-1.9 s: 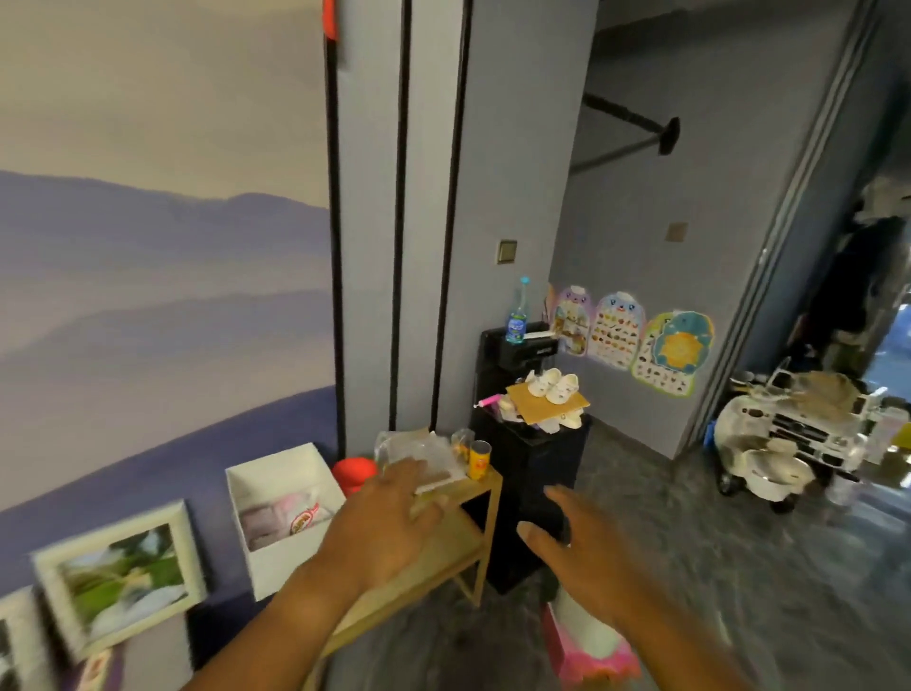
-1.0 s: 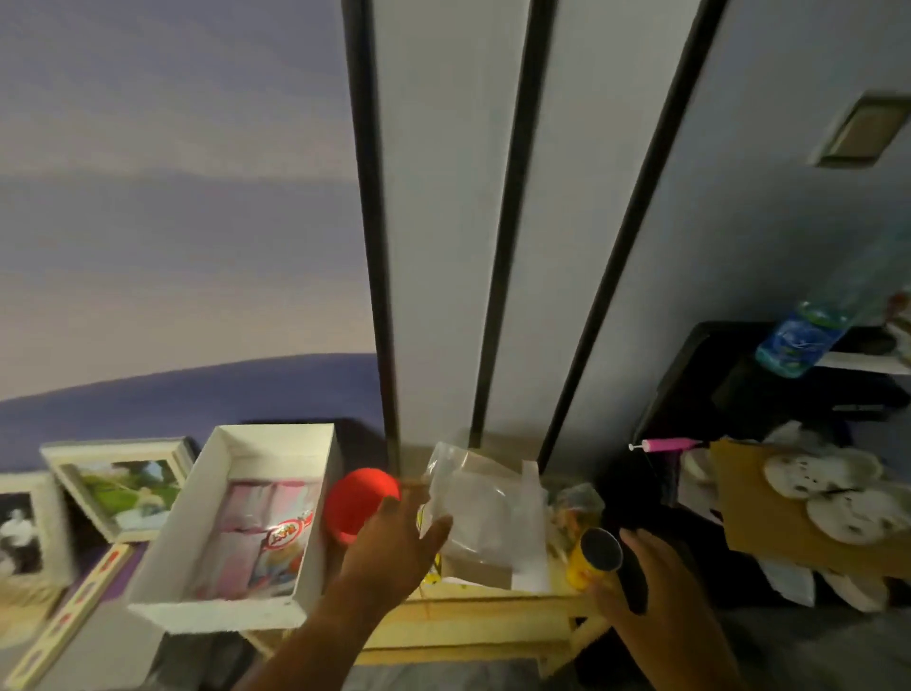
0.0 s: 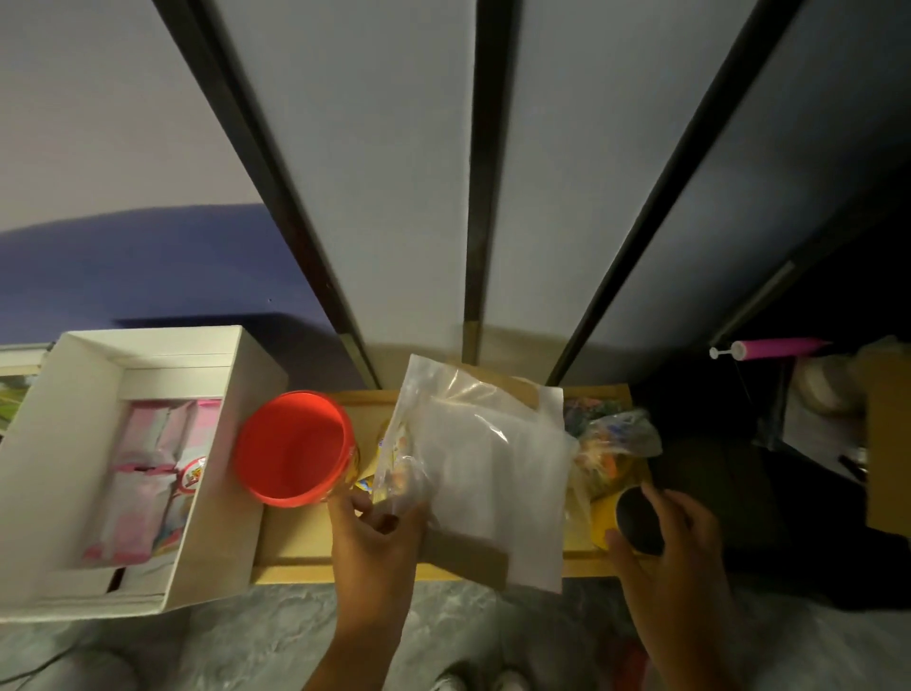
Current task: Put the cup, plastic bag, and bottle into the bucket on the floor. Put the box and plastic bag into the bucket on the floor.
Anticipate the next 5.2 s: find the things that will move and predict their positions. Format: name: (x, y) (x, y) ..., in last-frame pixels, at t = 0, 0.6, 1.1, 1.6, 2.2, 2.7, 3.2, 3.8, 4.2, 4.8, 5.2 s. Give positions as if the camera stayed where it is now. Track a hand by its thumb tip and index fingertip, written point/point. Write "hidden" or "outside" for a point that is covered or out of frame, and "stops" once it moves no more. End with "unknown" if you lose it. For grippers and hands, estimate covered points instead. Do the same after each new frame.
clear plastic bag with cardboard: (477, 470) outside outside outside outside outside hidden hidden hidden hidden hidden
yellow cup with dark top: (629, 520) outside outside outside outside hidden hidden hidden hidden hidden hidden
small white and blue box: hidden (502, 438) (502, 438) (502, 438) (502, 438) (502, 438) (502, 438) (502, 438) (512, 437) (737, 598) outside
small plastic bag of colorful items: (609, 446) (609, 446) (609, 446) (609, 446) (609, 446) (609, 446) (609, 446) (609, 446) (579, 448) outside outside
left hand: (427, 503)/(377, 510) outside outside outside outside outside (736, 644)/(698, 530) (499, 486)/(469, 387) (498, 471)/(487, 401) (718, 672)/(687, 530) outside
right hand: (608, 539)/(642, 489) outside outside outside outside outside outside/(851, 623) (579, 482)/(627, 418) (563, 483)/(601, 421) outside outside

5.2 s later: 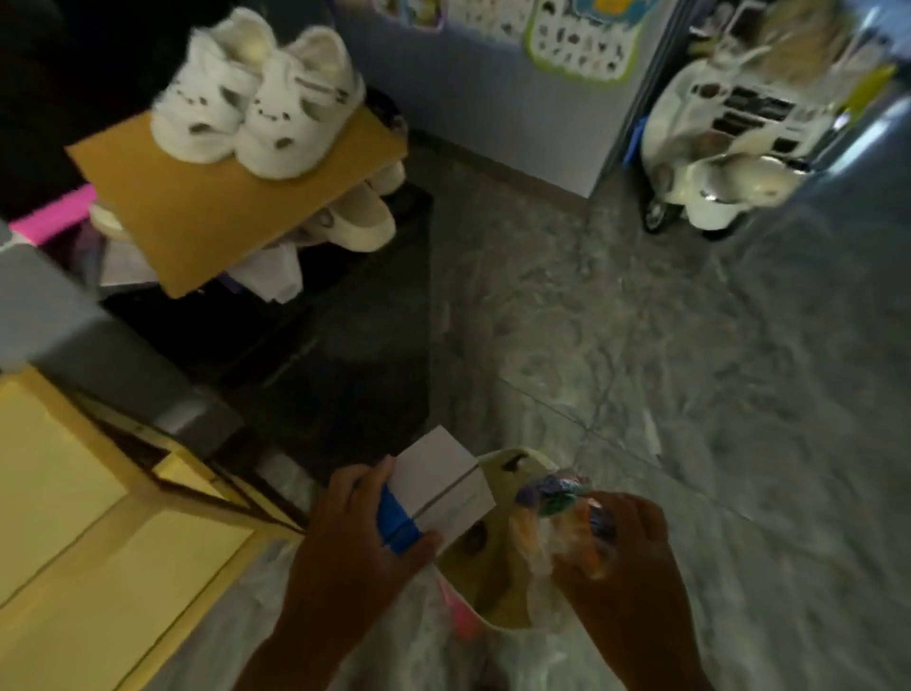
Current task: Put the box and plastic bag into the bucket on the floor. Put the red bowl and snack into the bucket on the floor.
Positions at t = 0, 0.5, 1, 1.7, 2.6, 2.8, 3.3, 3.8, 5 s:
small white and blue box: (433, 494) (481, 511) (483, 506) hidden hidden hidden hidden hidden hidden
small plastic bag of colorful items: (559, 524) (521, 532) hidden hidden hidden hidden hidden hidden hidden
red plastic bowl: outside outside outside outside outside outside outside (427, 515) (461, 518)
yellow snack wrappers: outside outside outside outside outside outside outside (530, 529) (507, 557)
left hand: (442, 538)/(387, 455) (495, 532)/(456, 477) (489, 479)/(459, 428) outside outside outside outside (451, 578)/(427, 535) (463, 485)/(444, 445)
right hand: (554, 571)/(580, 509) (510, 548)/(529, 498) (509, 480)/(526, 431) outside outside outside outside/(17, 449) (505, 567)/(544, 490) (511, 473)/(531, 433)

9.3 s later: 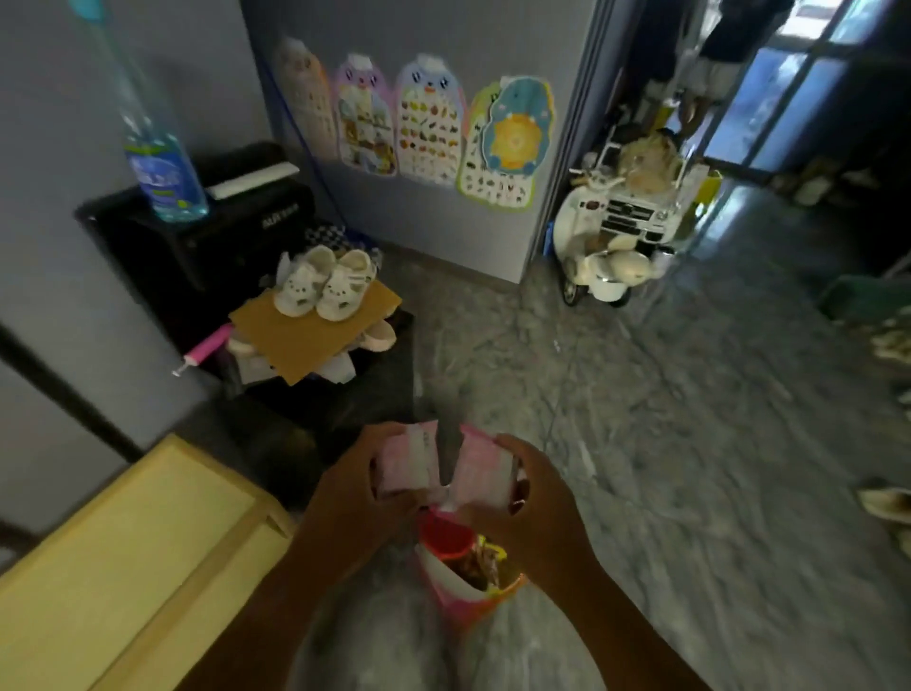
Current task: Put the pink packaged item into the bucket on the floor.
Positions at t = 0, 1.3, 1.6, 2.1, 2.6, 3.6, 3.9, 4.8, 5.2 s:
pink packet: (407, 460) (451, 537) stops
pink packet: (483, 470) (491, 544) stops
pink packet: outside outside outside outside outside outside outside (107, 518) (430, 475)
printed snack packet with red logo: outside outside outside outside outside outside outside (251, 549) (535, 483)
left hand: (434, 494)/(408, 428) (446, 462)/(431, 438) (295, 434)/(261, 401) unknown
right hand: (452, 512)/(499, 432) (480, 471)/(494, 446) (350, 417)/(369, 376) outside outside unknown

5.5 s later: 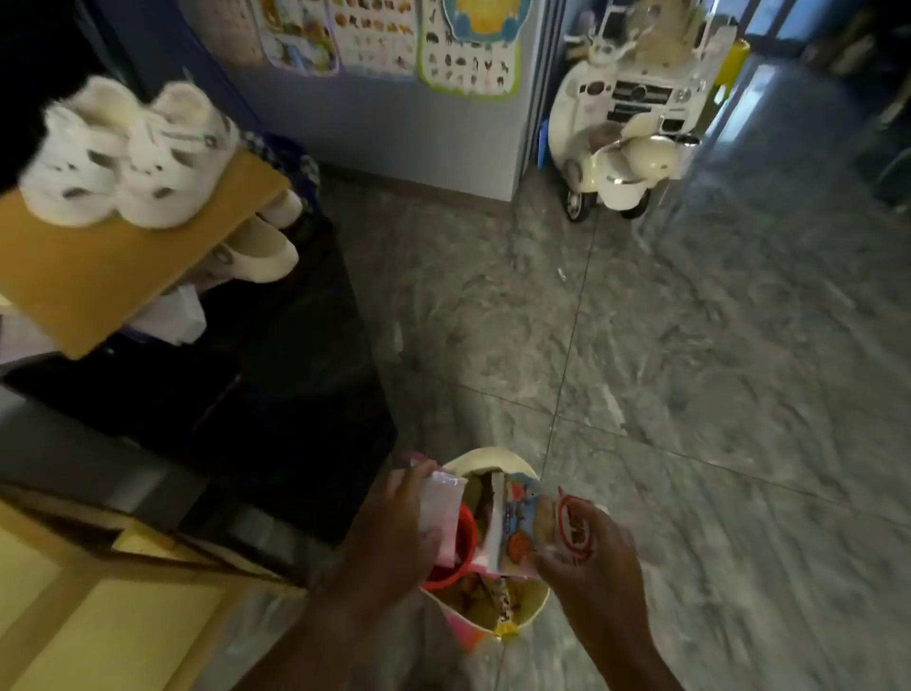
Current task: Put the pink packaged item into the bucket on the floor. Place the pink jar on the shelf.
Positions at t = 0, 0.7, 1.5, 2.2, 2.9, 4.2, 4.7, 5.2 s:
pink packet: (440, 516) (493, 497) (480, 469) hidden hidden hidden hidden hidden
printed snack packet with red logo: (535, 527) (516, 506) hidden hidden hidden hidden hidden hidden
left hand: (448, 531)/(442, 463) (491, 501)/(496, 459) (457, 369)/(440, 330) unknown
right hand: (531, 568)/(557, 506) (479, 523)/(499, 489) (477, 411)/(502, 367) unknown

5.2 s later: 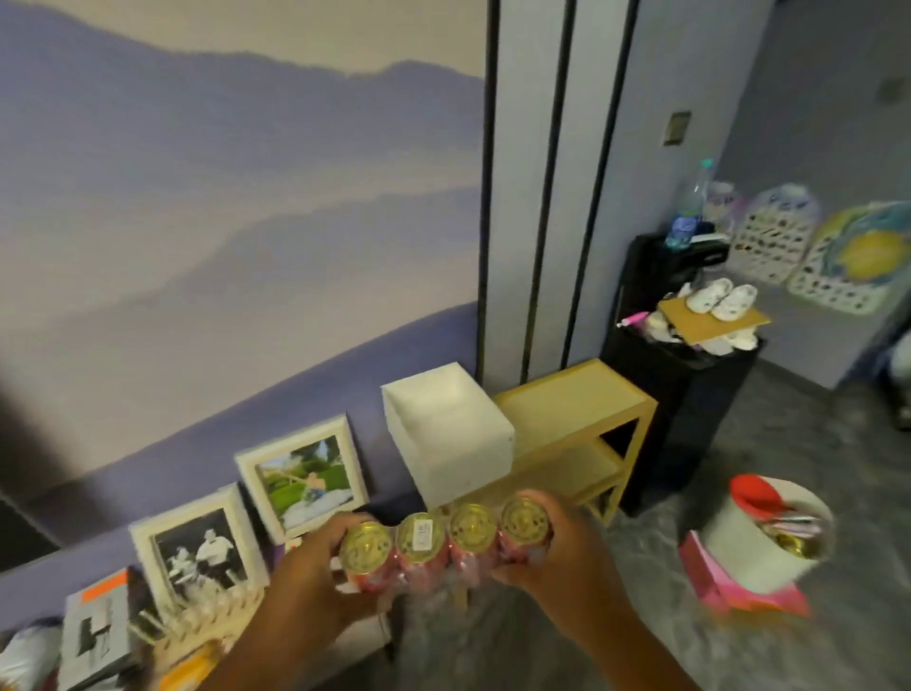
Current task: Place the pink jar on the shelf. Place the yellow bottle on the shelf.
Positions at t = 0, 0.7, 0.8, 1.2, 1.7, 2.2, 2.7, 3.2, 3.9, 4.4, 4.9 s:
four-pack of pink cans: (446, 544) (651, 398) (654, 380) (630, 356) (586, 362) (580, 364) (573, 369) (573, 369) hidden hidden hidden
left hand: (389, 611)/(387, 543) (620, 423)/(613, 388) (631, 402)/(618, 373) (618, 367)/(605, 350) (579, 375)/(568, 358) (571, 377)/(560, 361) (584, 312)/(565, 302) (604, 285)/(563, 272) outside outside outside
right hand: (477, 574)/(508, 516) (681, 408)/(689, 377) (683, 383)/(688, 363) (650, 356)/(648, 340) (604, 369)/(600, 353) (598, 371)/(594, 355) (606, 304)/(605, 295) (633, 275)/(616, 256) (447, 683)/(380, 575) outside outside

